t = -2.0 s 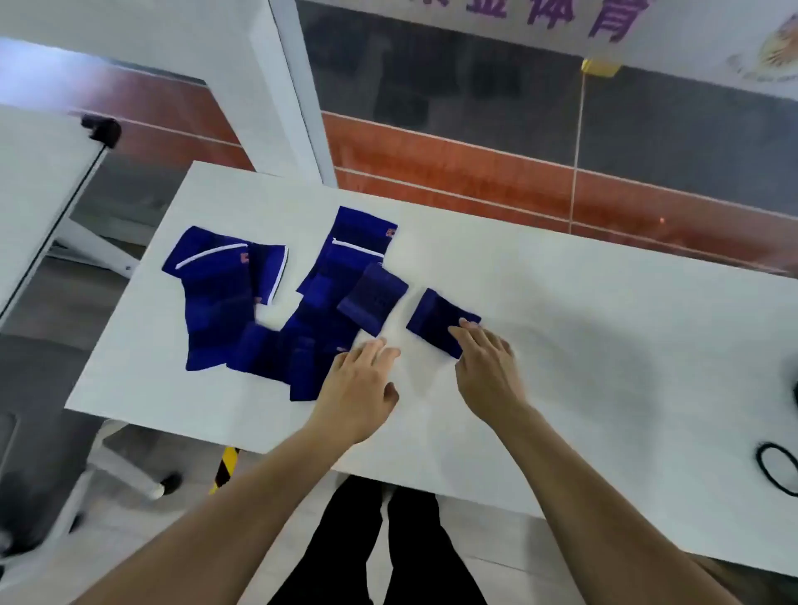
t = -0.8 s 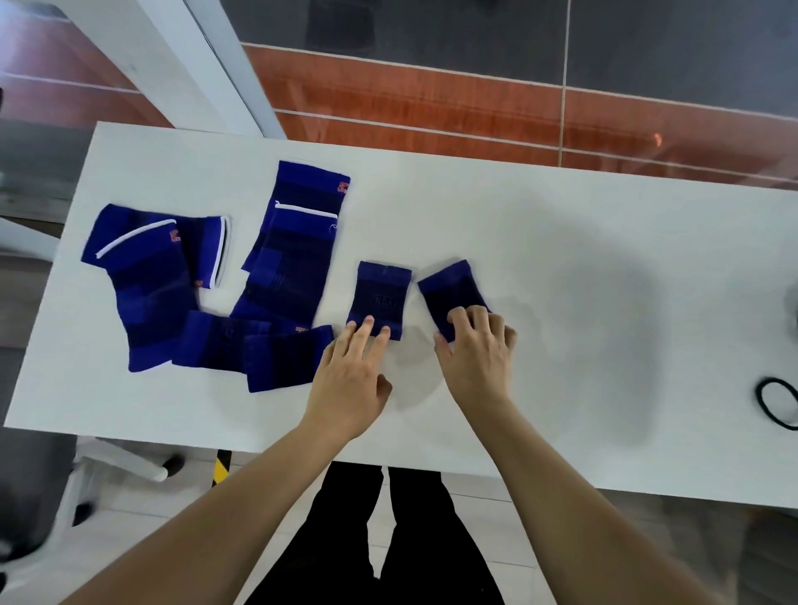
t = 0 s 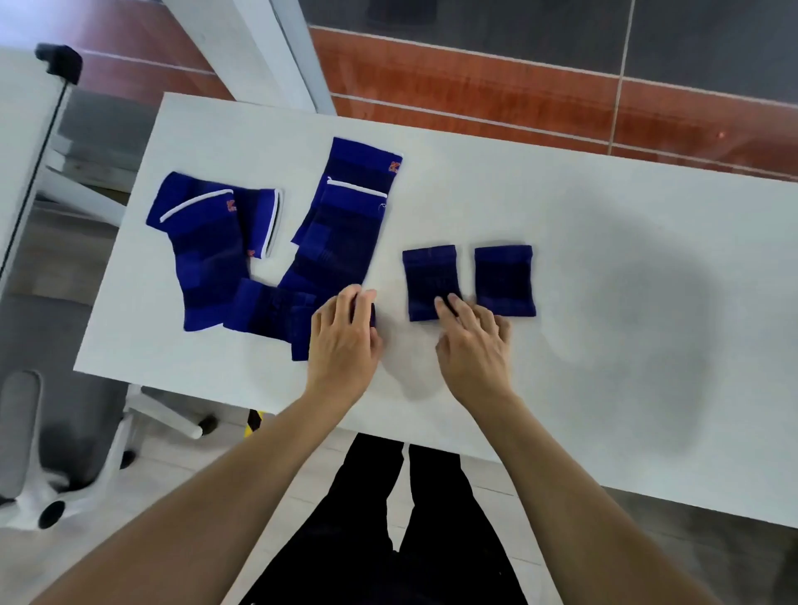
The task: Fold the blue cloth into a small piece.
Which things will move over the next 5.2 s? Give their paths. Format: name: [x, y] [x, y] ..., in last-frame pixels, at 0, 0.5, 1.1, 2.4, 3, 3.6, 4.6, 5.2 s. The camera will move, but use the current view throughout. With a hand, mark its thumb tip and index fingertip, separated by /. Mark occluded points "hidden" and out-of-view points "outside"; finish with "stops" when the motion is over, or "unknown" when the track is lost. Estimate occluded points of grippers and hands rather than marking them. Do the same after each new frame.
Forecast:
small blue wristband: [504, 281] [504, 281] [504, 281] [504, 281] hidden hidden [496, 286] [482, 315]
small blue wristband: [433, 282] [432, 280] [432, 280] [478, 302] [510, 279] [509, 271] [500, 282] [487, 299]
short blue support band: [324, 331] [348, 345] [387, 341] [440, 319] stops
left hand: [367, 332]/[367, 297] [355, 340]/[351, 325] [362, 326]/[357, 321] [446, 283]/[441, 263] [486, 254]/[486, 252] [490, 247]/[484, 238] [472, 330]/[491, 286] [466, 324]/[465, 310]
right hand: [449, 336]/[446, 302] [457, 370]/[449, 336] [459, 351]/[449, 308] [514, 319]/[516, 309] [538, 303]/[535, 302] [538, 290]/[541, 300] [530, 305]/[533, 298] [501, 339]/[499, 320]

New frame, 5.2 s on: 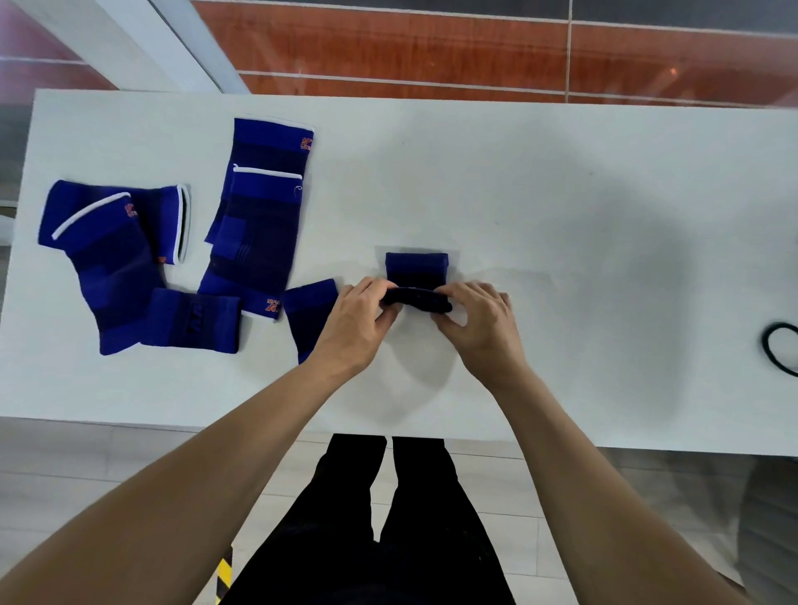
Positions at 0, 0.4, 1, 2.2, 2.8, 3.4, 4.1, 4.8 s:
small blue wristband: [416, 292] [427, 286] [433, 285] [425, 278] [457, 245] stops
small blue wristband: [416, 274] [427, 276] [433, 277] [425, 272] [457, 240] stops
short blue support band: [312, 316] [312, 316] [312, 316] [312, 316] [312, 316] [315, 320] [354, 270] [370, 256]
short blue support band: [191, 321] [191, 321] [191, 321] [191, 321] [191, 321] [191, 321] [191, 321] [238, 335]
left hand: [399, 304]/[399, 289] [398, 284]/[399, 293] [401, 279]/[396, 291] [397, 279]/[407, 249] [434, 249]/[440, 206] [338, 345]/[338, 311] [271, 297]/[247, 249] [245, 366]/[246, 346]
right hand: [439, 314]/[435, 295] [443, 288]/[445, 295] [446, 299]/[452, 272] [445, 277]/[443, 259] [485, 248]/[482, 222] [412, 311]/[396, 277] [400, 314]/[391, 284] [324, 346]/[310, 318]

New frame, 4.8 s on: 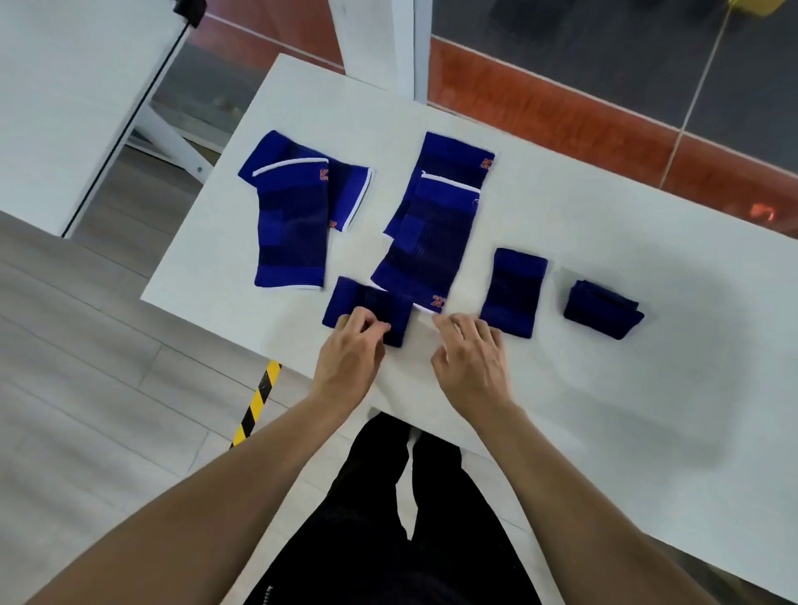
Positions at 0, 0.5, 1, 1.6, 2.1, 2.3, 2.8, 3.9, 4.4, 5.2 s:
short blue support band: [514, 292] [514, 292] [514, 292] [514, 292] hidden hidden hidden [508, 316] [506, 346] [516, 328]
short blue support band: [368, 311] [388, 327] [453, 326] [510, 313] [513, 297] [518, 289] [513, 293] [508, 309] [511, 326] [518, 320]
left hand: [373, 341]/[380, 323] [367, 325]/[357, 302] [419, 310]/[421, 299] [470, 284]/[478, 269] [497, 263]/[510, 250] [510, 254]/[522, 245] [505, 251]/[511, 250] [485, 318]/[493, 296] [466, 335]/[491, 336] [511, 317]/[509, 299]
right hand: [449, 350]/[443, 321] [442, 341]/[438, 306] [485, 346]/[486, 338] [523, 356]/[551, 324] [544, 321]/[544, 326] [542, 314]/[544, 322] [539, 320]/[541, 326] [542, 347]/[544, 334] [526, 369]/[528, 355] [538, 329]/[536, 354]

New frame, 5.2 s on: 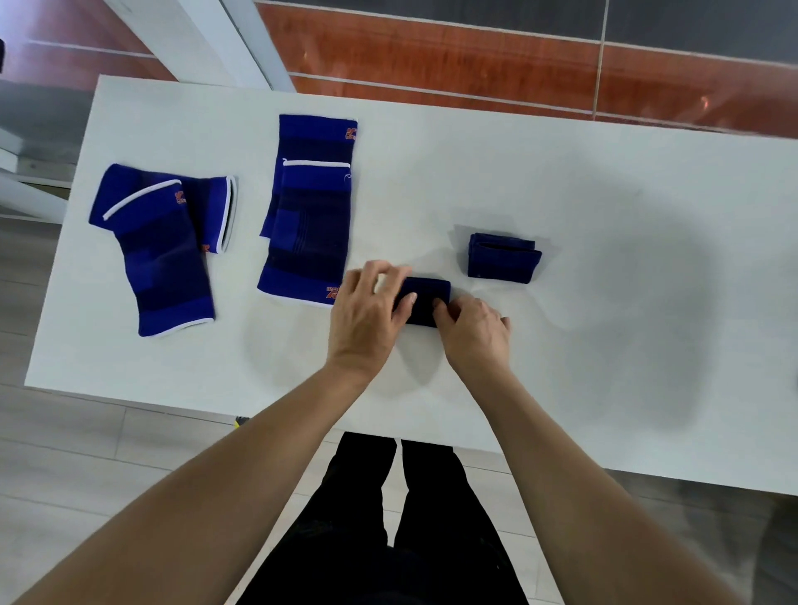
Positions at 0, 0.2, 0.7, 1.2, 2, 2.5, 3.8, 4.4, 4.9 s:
short blue support band: [423, 302] [423, 301] [426, 266] [434, 241] stops
short blue support band: [423, 293] [423, 294] [426, 258] [434, 233] stops
blue sleeve with white trim: [308, 232] [308, 232] [308, 232] [308, 232] [321, 274] [306, 288] [317, 258] [300, 258] [300, 258]
blue sleeve with white trim: [313, 150] [313, 150] [313, 150] [313, 150] [313, 150] [276, 206] [198, 268] [280, 278] [350, 258]
left hand: [407, 294]/[400, 276] [405, 302]/[413, 278] [405, 267]/[415, 236] [406, 244]/[406, 203] [309, 339]/[312, 306] [238, 312]/[239, 264] [142, 284]/[134, 248] [197, 209]/[212, 193] [318, 180]/[319, 180]
right hand: [443, 297]/[449, 322] [440, 300]/[455, 314] [463, 274]/[471, 272] [496, 283]/[510, 236] [357, 337]/[343, 303] [348, 374]/[344, 336] [316, 342]/[323, 283] [312, 332]/[314, 350] [385, 310]/[377, 314]

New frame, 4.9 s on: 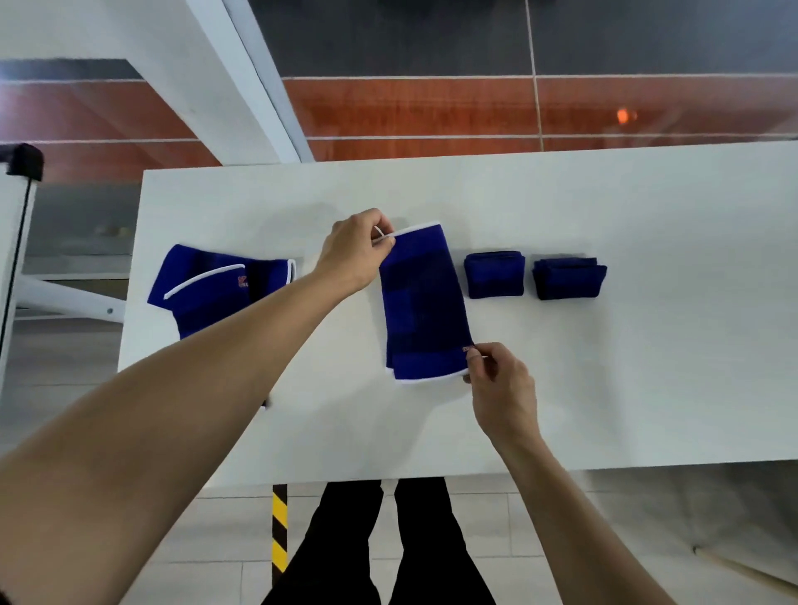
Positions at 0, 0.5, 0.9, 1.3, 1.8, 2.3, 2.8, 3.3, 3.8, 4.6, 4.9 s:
blue sleeve with white trim: [421, 307] [421, 307] [421, 307] [421, 307] [421, 307] [407, 347] [405, 395] [397, 391] [393, 383] [399, 353] [410, 284]
blue sleeve with white trim: [425, 303] [422, 301] [422, 299] [422, 301] [416, 302] [408, 326] [401, 350] [397, 361] [394, 362] [398, 337] [409, 271]
left hand: [390, 236]/[388, 236] [388, 237]/[387, 237] [389, 234]/[386, 237] [389, 239]/[386, 237] [403, 384]/[384, 339] [377, 415]/[387, 373] [380, 413]/[383, 390] [372, 385]/[369, 396] [362, 357]/[352, 393] [385, 368]/[380, 326] [391, 300]/[389, 260]
right hand: [476, 347]/[466, 352] [469, 344]/[468, 347] [469, 344]/[470, 347] [467, 350]/[472, 343] [462, 357]/[462, 357] [453, 377]/[455, 378] [463, 401]/[449, 368] [434, 367]/[437, 386] [426, 348]/[433, 373] [423, 372]/[418, 341] [433, 311]/[426, 277]

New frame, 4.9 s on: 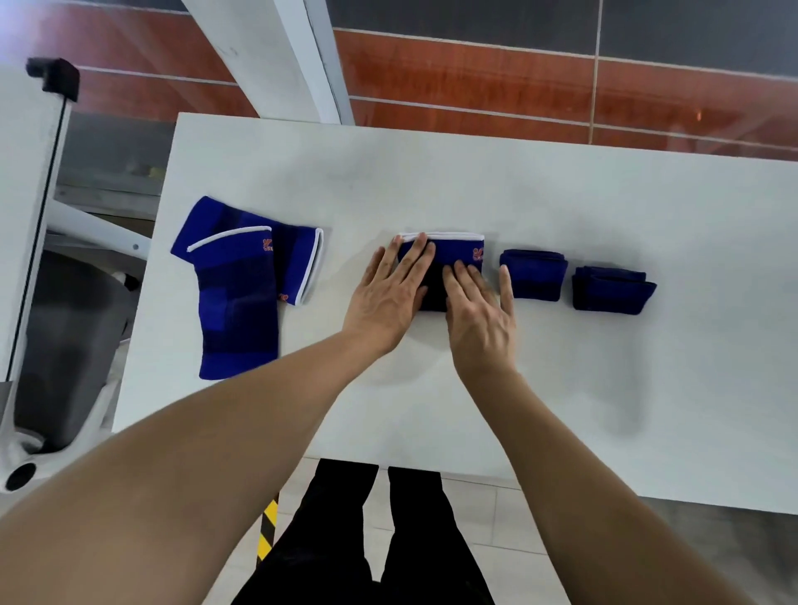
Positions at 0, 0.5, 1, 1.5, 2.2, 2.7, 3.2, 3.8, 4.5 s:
blue sleeve with white trim: [237, 302] [237, 302] [209, 314] [174, 329] [163, 325] [163, 325] [202, 338] [195, 343] [263, 302]
blue sleeve with white trim: [258, 248] [258, 248] [258, 248] [317, 296] [321, 264] [331, 275] [334, 269] stops
left hand: [418, 286]/[422, 244] [331, 320]/[328, 278] [257, 372]/[232, 337] [231, 377]/[205, 340] [257, 314]/[272, 285] [262, 340]/[271, 302] [228, 369]/[237, 330] [227, 424]/[216, 372] [224, 232]/[234, 236]
right hand: [459, 304]/[458, 267] [454, 298]/[452, 256] [306, 331]/[278, 288] [335, 361]/[359, 339] [352, 310]/[339, 315] [340, 365]/[335, 331] [284, 395]/[256, 364] [230, 384]/[222, 381] [328, 326]/[320, 337]

